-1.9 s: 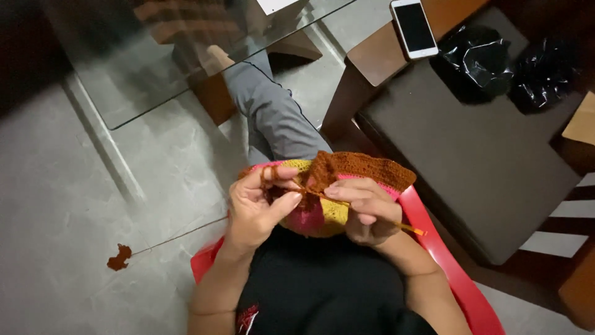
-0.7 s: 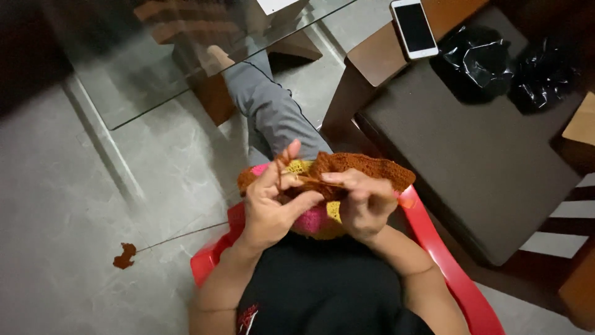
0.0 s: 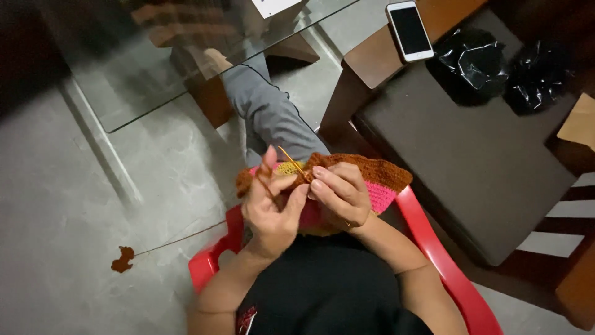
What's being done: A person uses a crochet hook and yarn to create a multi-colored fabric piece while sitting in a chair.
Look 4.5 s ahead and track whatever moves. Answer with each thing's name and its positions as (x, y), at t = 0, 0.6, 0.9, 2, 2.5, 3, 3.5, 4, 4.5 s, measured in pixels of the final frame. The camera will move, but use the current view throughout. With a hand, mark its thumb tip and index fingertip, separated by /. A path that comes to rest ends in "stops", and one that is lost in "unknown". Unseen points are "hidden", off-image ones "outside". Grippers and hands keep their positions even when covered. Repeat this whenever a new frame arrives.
gold crochet hook: (309, 177) (310, 180) (340, 198) (337, 202) (347, 206) (354, 218) (334, 202) (348, 196) (363, 207)
left hand: (307, 185)/(284, 161) (300, 183)/(287, 161) (304, 191)/(290, 154) (297, 194)/(285, 160) (292, 216)/(295, 159) (295, 211)/(285, 147) (313, 204)/(277, 144) (307, 198)/(273, 145) (296, 206)/(283, 150)
right hand: (307, 191)/(309, 188) (304, 193)/(308, 189) (340, 212)/(327, 196) (332, 214)/(323, 199) (366, 217)/(352, 209) (357, 229)/(346, 217) (325, 213)/(318, 202) (355, 206)/(344, 194) (377, 212)/(365, 202)

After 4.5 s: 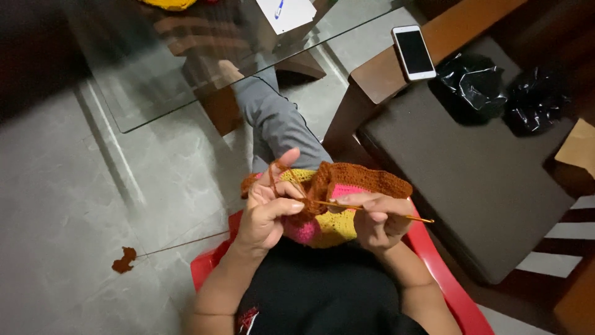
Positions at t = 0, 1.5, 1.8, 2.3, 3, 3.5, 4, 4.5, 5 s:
gold crochet hook: (368, 210) (355, 190) (351, 179) (332, 182) (351, 180) (340, 205) (361, 209) (352, 181) (342, 193)
left hand: (303, 208)/(293, 154) (316, 201)/(293, 151) (319, 203)/(289, 146) (311, 201)/(286, 142) (299, 200)/(294, 157) (300, 190)/(289, 156) (302, 198)/(291, 158) (300, 195)/(292, 163) (300, 194)/(286, 154)
right hand: (382, 215)/(370, 206) (364, 191)/(351, 188) (363, 181)/(347, 176) (322, 181)/(321, 175) (365, 172)/(349, 175) (329, 213)/(330, 210) (366, 222)/(348, 206) (366, 181)/(350, 181) (350, 196)/(341, 190)

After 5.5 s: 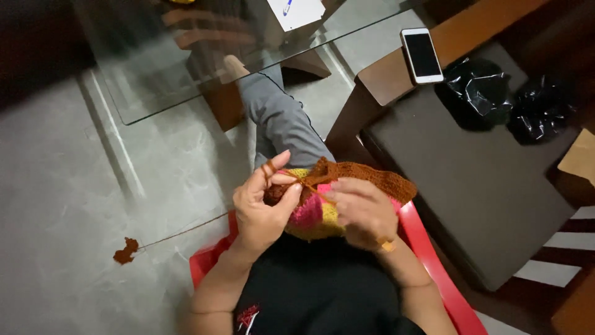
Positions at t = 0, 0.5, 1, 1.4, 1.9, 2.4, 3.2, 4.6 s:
gold crochet hook: (342, 212) (334, 202) (322, 190) (340, 211) (326, 201) (330, 204) (352, 204) (358, 173)
left hand: (300, 185)/(288, 153) (312, 194)/(305, 188) (315, 198)/(291, 150) (312, 192)/(292, 169) (310, 197)/(284, 166) (308, 199)/(266, 146) (296, 197)/(288, 171) (312, 207)/(284, 140)
right hand: (340, 219)/(335, 209) (320, 209)/(321, 199) (320, 217)/(320, 203) (332, 222)/(327, 207) (316, 213)/(316, 203) (316, 215)/(312, 202) (368, 217)/(349, 204) (371, 168)/(354, 171)

